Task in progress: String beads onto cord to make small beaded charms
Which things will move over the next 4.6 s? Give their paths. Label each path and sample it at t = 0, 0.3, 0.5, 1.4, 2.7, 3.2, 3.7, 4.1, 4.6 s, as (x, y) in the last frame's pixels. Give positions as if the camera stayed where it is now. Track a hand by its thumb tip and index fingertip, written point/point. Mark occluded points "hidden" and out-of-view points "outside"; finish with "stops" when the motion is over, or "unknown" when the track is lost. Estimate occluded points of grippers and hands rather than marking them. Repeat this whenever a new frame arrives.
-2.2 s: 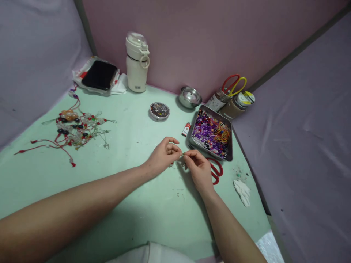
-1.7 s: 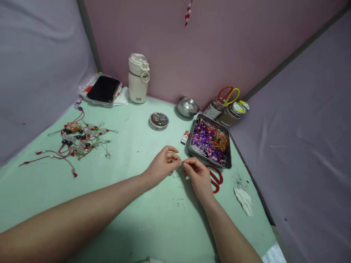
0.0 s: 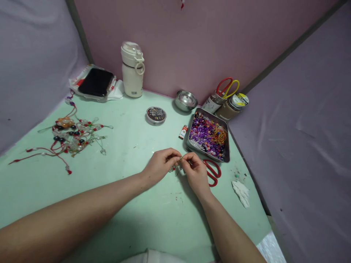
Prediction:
small beaded charm on green cord: (177, 165) (180, 163) (180, 163) (179, 162) (180, 161) (178, 158) (184, 165) (181, 161) (177, 157)
left hand: (179, 158)/(182, 160) (178, 158)/(181, 163) (178, 158)/(180, 162) (177, 154)/(179, 156) (177, 156)/(179, 159) (174, 152)/(176, 155) (177, 169)/(181, 165) (180, 155)/(180, 157) (180, 151)/(177, 151)
right hand: (183, 158)/(182, 162) (183, 159)/(182, 162) (183, 159)/(182, 161) (180, 160)/(182, 161) (181, 160)/(181, 163) (182, 160)/(179, 158) (197, 153)/(192, 152) (200, 154)/(197, 150) (184, 159)/(183, 152)

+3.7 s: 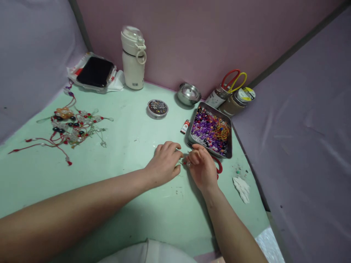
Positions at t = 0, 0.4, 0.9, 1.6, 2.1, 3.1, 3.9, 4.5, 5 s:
small beaded charm on green cord: (185, 160) (182, 155) (179, 152) (181, 140) (173, 137) outside hidden hidden hidden
left hand: (178, 163)/(182, 160) (181, 150)/(182, 152) (181, 145)/(179, 145) (176, 133)/(179, 132) (170, 126)/(176, 124) outside (174, 164)/(175, 158) (174, 162)/(176, 162) (160, 128)/(164, 121)
right hand: (199, 148)/(194, 146) (202, 148)/(199, 145) (185, 153)/(184, 147) (184, 155)/(177, 156) (180, 160)/(174, 162) (175, 166)/(170, 165) (190, 161)/(183, 162) (223, 56)/(206, 62) (180, 96)/(178, 96)

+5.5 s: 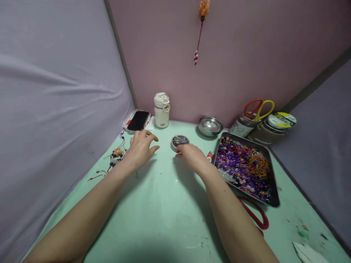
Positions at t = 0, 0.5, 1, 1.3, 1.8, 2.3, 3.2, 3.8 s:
left hand: (158, 145)/(157, 141) (156, 142)/(155, 139) (156, 142)/(154, 137) (159, 145)/(158, 140) (173, 154)/(174, 154) (170, 154)/(173, 155) (169, 154)/(174, 157) (167, 155)/(173, 157)
right hand: (179, 155)/(178, 155) (177, 155)/(174, 155) (179, 159)/(177, 160) (183, 155)/(181, 157) (192, 150)/(192, 145) (193, 148)/(195, 144) (190, 154)/(187, 152) (190, 152)/(187, 153)

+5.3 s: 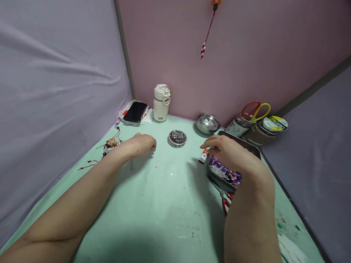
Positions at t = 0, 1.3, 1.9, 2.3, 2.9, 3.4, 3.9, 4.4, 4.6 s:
left hand: (146, 150)/(151, 154) (148, 151)/(149, 153) (147, 150)/(148, 152) (147, 149)/(148, 151) (147, 148)/(147, 151) (147, 149)/(149, 152) (160, 153)/(158, 154) (184, 168)/(191, 154) (183, 165)/(186, 146)
right hand: (209, 149)/(200, 149) (173, 150)/(172, 149) (173, 153)/(170, 152) (167, 150)/(167, 151) (173, 151)/(170, 152) (182, 147)/(182, 151) (199, 136)/(196, 136) (213, 133)/(208, 131) (216, 137)/(211, 136)

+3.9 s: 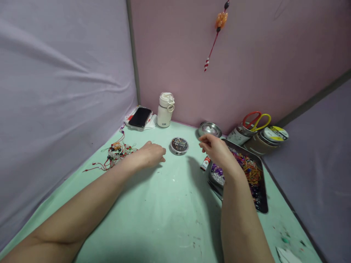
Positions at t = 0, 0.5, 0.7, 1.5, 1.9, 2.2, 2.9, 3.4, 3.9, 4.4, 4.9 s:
small round dish of beads: (179, 145) (179, 145) (182, 145) (172, 142) (179, 139) stops
left hand: (164, 158)/(161, 159) (187, 174)/(193, 161) (185, 171)/(189, 152) (174, 146)/(173, 137) (174, 136)/(180, 131) (189, 151)/(187, 153) (192, 149)/(196, 148) (189, 142)/(194, 143) (188, 145)/(191, 146) (187, 155)/(188, 156) (182, 153)/(182, 154)
right hand: (202, 143)/(199, 143) (215, 141)/(211, 139) (218, 145)/(214, 143) (245, 160)/(243, 161) (253, 172)/(250, 174) (238, 147)/(238, 145) (229, 149)/(228, 144) (201, 151)/(199, 151) (198, 155)/(197, 158) (179, 146)/(180, 151) (189, 140)/(189, 144)

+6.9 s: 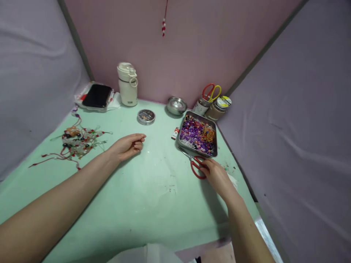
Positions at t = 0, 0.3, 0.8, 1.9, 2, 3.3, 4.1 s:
large red-handled scissors: (196, 164) (194, 170) (164, 161) (168, 159) (172, 162) (187, 169) (187, 169)
left hand: (144, 137)/(144, 136) (141, 140)/(141, 139) (141, 143)/(139, 144) (144, 143)/(143, 147) (145, 144)/(144, 146) (159, 138)/(156, 141) (161, 145)/(162, 147)
right hand: (202, 167)/(199, 165) (198, 172)/(198, 169) (160, 167)/(166, 163) (165, 162)/(171, 162) (173, 166)/(176, 164) (170, 151)/(168, 151) (167, 142)/(165, 145)

